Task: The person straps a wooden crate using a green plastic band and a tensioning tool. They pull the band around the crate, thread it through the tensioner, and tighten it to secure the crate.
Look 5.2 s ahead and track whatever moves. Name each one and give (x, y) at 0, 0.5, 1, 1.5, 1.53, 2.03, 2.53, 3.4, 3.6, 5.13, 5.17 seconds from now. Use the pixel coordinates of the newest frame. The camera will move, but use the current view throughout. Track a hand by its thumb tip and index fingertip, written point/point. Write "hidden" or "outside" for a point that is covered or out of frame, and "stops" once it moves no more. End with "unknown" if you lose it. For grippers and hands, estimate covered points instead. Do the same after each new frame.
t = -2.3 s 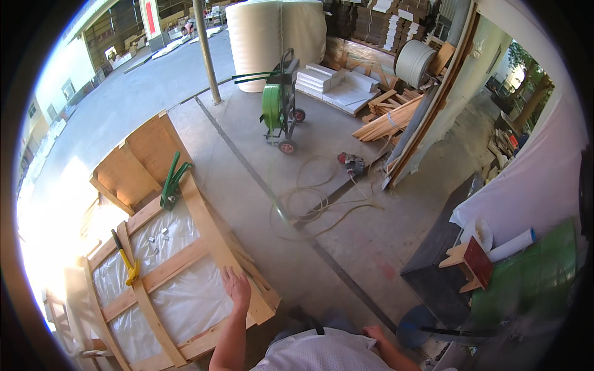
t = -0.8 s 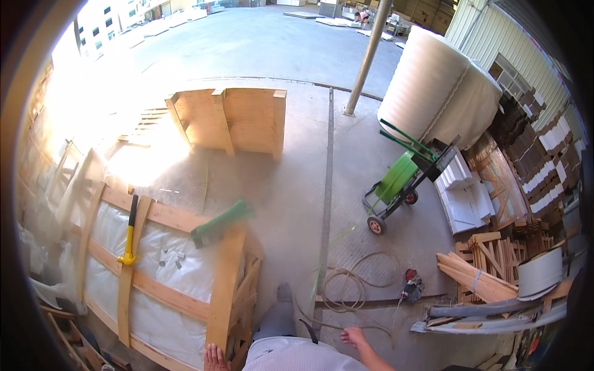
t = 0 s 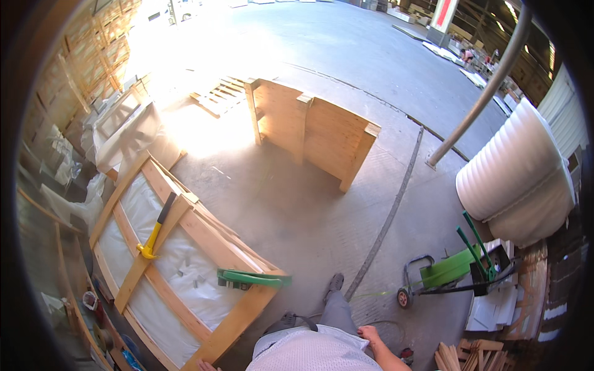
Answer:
green plastic strapping band: (369, 294) (369, 294) (369, 294) (369, 294) (369, 294) (369, 294) (369, 294) (369, 294) (266, 201) (183, 174) (181, 174)
left hand: (215, 360)/(202, 353) (299, 340)/(299, 344) (315, 308)/(318, 312) (328, 289)/(333, 292) (328, 285)/(332, 289) (268, 231)/(273, 233) (240, 201)/(244, 206) (265, 191)/(263, 193) (267, 197)/(268, 198) (203, 192)/(202, 197) (198, 196)/(198, 200)
right hand: (359, 327)/(358, 329) (386, 253)/(384, 256) (352, 215)/(352, 220) (327, 187)/(329, 191) (323, 185)/(325, 189) (301, 156)/(302, 159) (286, 160)/(288, 163) (287, 157)/(287, 150) (286, 155)/(286, 148) (197, 154)/(206, 156) (196, 155)/(205, 156)

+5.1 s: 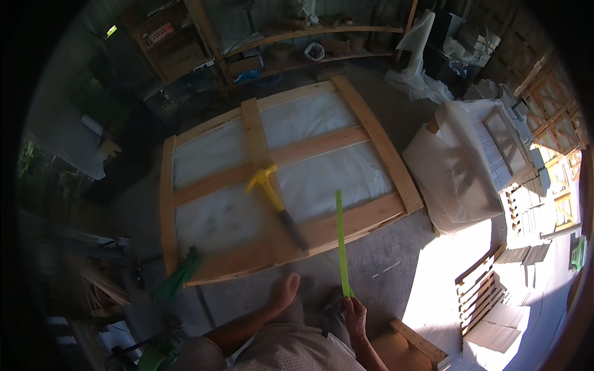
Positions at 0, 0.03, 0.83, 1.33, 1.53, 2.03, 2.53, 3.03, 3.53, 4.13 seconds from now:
green strap tensioning tool: (181, 274) (181, 274) (181, 274) (188, 268) (190, 271) (303, 239) (356, 219) (359, 215) (354, 219) (392, 176)
green plastic strapping band: (343, 264) (343, 263) (347, 262) (344, 241) (344, 240) (373, 210) (368, 216) (331, 201) (306, 222) (306, 225)
left hand: (301, 280)/(299, 276) (298, 274)/(295, 269) (251, 273)/(241, 265) (178, 282)/(173, 283) (183, 283)/(176, 288) (286, 260)/(284, 267) (352, 211)/(356, 224) (330, 218)/(341, 225) (309, 234)/(318, 241) (312, 239)/(321, 246)
right hand: (349, 299)/(343, 307) (349, 297)/(343, 306) (360, 291)/(355, 295) (350, 275)/(342, 280) (346, 273)/(339, 278) (373, 246)/(366, 253) (379, 250)/(373, 258) (373, 244)/(367, 243) (354, 220)/(353, 224) (397, 187)/(393, 187)

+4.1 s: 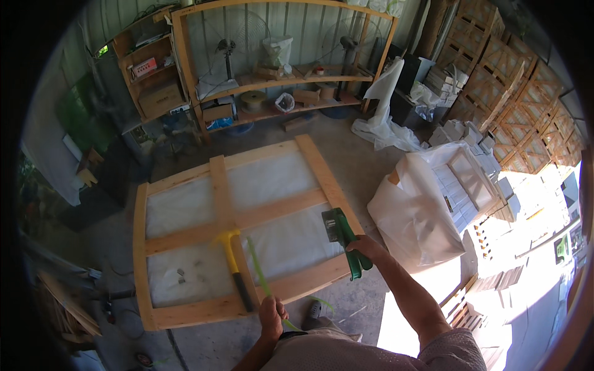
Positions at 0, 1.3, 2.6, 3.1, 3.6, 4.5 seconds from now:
green strap tensioning tool: (345, 238) (332, 269) (325, 284) (319, 288) stops
green plastic strapping band: (265, 286) (298, 284) (299, 277) (301, 279) (306, 288) (311, 290)
left hand: (271, 296)/(279, 302) (299, 288)/(302, 291) (296, 285)/(294, 289) (298, 285)/(297, 288) (309, 293)/(309, 295) (315, 297)/(315, 298)
right hand: (350, 248)/(347, 247) (333, 283)/(336, 285) (327, 301)/(330, 299) (322, 305)/(326, 304) (313, 303)/(320, 303) (317, 301)/(325, 304)

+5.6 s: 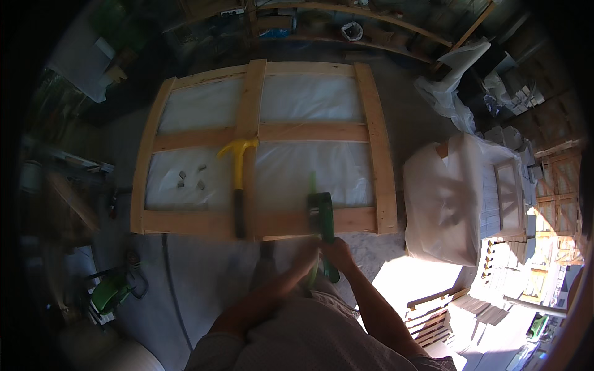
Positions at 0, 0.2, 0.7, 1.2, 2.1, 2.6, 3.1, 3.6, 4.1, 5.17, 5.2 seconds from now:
green plastic strapping band: (317, 243) (316, 247) (321, 245) (322, 250) (322, 253) (312, 271) (307, 280) (307, 280) (307, 280) hidden hidden
left hand: (320, 240)/(323, 244) (322, 257)/(321, 262) (298, 284)/(295, 284) (248, 291)/(247, 294) (237, 306)/(237, 306) (212, 306)/(216, 308) (184, 305)/(188, 305) (158, 293)/(161, 294) (146, 278)/(147, 280) (118, 167)/(121, 170) (119, 165)/(121, 168)
right hand: (321, 243)/(326, 251) (321, 243)/(327, 249) (325, 239)/(328, 246) (329, 238)/(330, 241) (329, 228)/(331, 232) (315, 234)/(321, 227) (249, 293)/(250, 291) (151, 215)/(152, 212) (145, 208)/(142, 197) (151, 114)/(155, 105) (153, 108)/(158, 99)

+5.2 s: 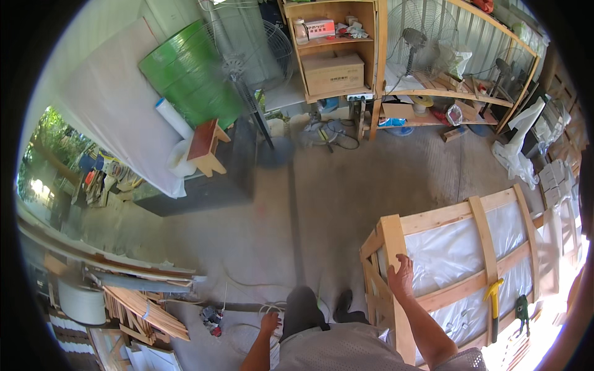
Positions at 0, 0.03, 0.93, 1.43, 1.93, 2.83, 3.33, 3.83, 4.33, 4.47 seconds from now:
green plastic strapping band: hidden hidden hidden hidden hidden (367, 225) (380, 201) (386, 168) (353, 193) (351, 203)
left hand: (277, 314)/(279, 316) (276, 312)/(279, 313) (295, 184)/(294, 187) (337, 168)/(335, 172) (356, 162)/(352, 163) (360, 154)/(366, 152) (359, 156)/(364, 153) (376, 169)/(380, 174) (376, 160)/(379, 159) (379, 162)/(383, 160)
right hand: (393, 272)/(399, 261) (393, 263)/(399, 252) (378, 249)/(392, 246) (373, 249)/(388, 248) (371, 198)/(374, 206) (365, 223)/(364, 230) (369, 201)/(363, 204) (371, 170)/(367, 175) (335, 235)/(332, 247) (333, 251)/(327, 252)

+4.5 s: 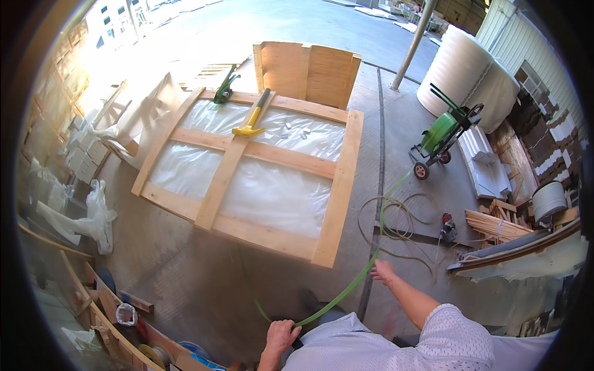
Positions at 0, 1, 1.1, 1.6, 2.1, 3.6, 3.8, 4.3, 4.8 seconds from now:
green plastic strapping band: (332, 302) (255, 290) (250, 289) (235, 254) (220, 251) (168, 254) (169, 254) (170, 256) (162, 254)
left hand: (300, 329)/(292, 329) (226, 311)/(223, 308) (219, 309)/(216, 306) (200, 287)/(200, 289) (178, 276)/(179, 276) (171, 272)/(173, 272) (173, 269)/(174, 271) (175, 272)/(176, 272) (169, 263)/(170, 264)
right hand: (373, 260)/(374, 262) (300, 236)/(284, 236) (291, 240)/(278, 240) (300, 186)/(289, 187) (281, 180)/(274, 186) (148, 229)/(147, 232) (150, 231)/(149, 233) (152, 233)/(150, 234) (142, 240)/(144, 240)

